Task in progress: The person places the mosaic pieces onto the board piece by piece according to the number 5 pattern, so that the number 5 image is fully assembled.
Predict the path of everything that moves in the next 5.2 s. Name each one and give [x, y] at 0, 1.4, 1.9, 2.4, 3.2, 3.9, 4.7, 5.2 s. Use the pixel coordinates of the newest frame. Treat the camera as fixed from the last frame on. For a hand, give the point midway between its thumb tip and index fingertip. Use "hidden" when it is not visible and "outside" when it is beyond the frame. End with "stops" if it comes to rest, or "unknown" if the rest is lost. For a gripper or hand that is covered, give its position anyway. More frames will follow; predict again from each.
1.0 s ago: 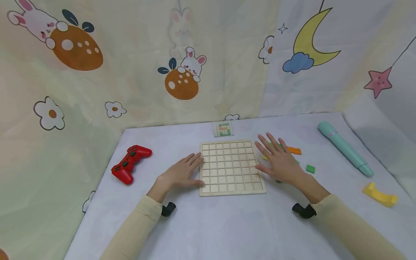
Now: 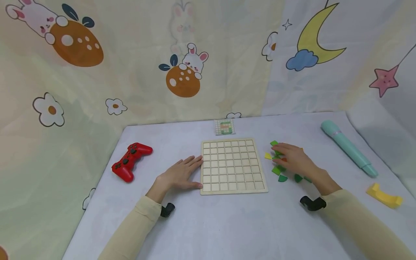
light green square tile: [274, 144] [243, 149] stops
light green square tile: [278, 152] [278, 152] [278, 152] [278, 152] [278, 152] [277, 151] [260, 146] [236, 149]
right hand: [277, 154] [244, 148] [244, 149] [243, 149] [274, 141] [278, 151] [261, 146] [237, 148]

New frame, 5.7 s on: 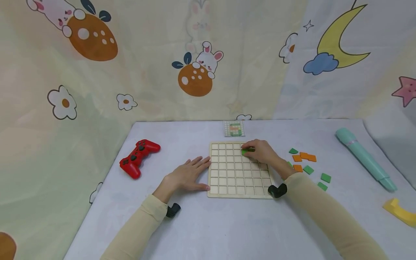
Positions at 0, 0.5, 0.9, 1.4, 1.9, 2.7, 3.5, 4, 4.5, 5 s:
light green square tile: [288, 165] [288, 165] [288, 165] [288, 165] [288, 164] [280, 158] [237, 152] stops
right hand: [245, 151] [245, 152] [267, 151] [289, 164] [288, 164] [282, 158] [237, 153] [237, 152] [249, 151] [295, 149]

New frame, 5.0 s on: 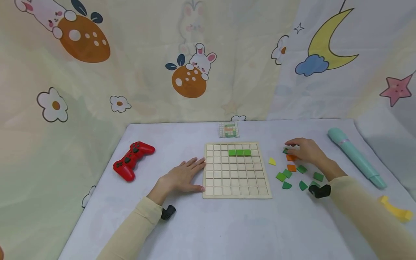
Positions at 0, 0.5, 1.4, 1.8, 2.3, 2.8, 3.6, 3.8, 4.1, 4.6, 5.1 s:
dark green quarter-circle tile: [286, 151] [286, 151] [257, 145] [233, 148] [224, 150] [224, 152] stops
right hand: [288, 149] [287, 153] [256, 147] [232, 151] [224, 154] [222, 156] [227, 151] [238, 148] [263, 147] [295, 151] [296, 154]

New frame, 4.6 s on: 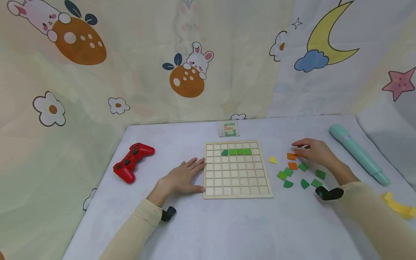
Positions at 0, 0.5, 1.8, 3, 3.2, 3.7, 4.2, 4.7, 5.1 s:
orange square tile: [298, 153] [297, 151] [224, 158] stops
orange square tile: [291, 156] [291, 156] [291, 156] [291, 156] [291, 156] [290, 156] [290, 155] [279, 151] [244, 158]
right hand: [295, 149] [296, 152] [224, 159] [224, 160] [231, 157] [282, 153] [291, 157] [281, 152] [245, 158]

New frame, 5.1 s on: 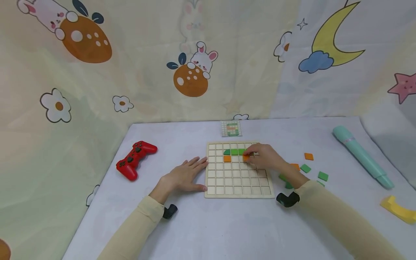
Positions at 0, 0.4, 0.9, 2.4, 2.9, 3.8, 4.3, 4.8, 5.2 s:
orange square tile: [246, 158] [229, 166] stops
orange square tile: [295, 167] [295, 167] [295, 167] hidden [295, 166] [277, 161] [240, 164] [235, 165] [235, 165]
right hand: [247, 159] [229, 167] [227, 169] [275, 157] [296, 168] [278, 163] [241, 166] [235, 168] [235, 168]

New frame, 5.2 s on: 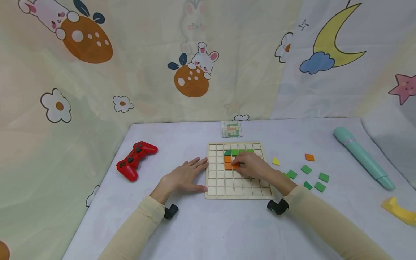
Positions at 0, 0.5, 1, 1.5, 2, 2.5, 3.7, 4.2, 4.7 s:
orange square tile: [309, 157] [309, 157] [309, 157] [309, 157] [309, 157] [307, 156] [245, 166] stops
right hand: [236, 169] [237, 169] [240, 167] [291, 155] [311, 159] [307, 157] [245, 169] stops

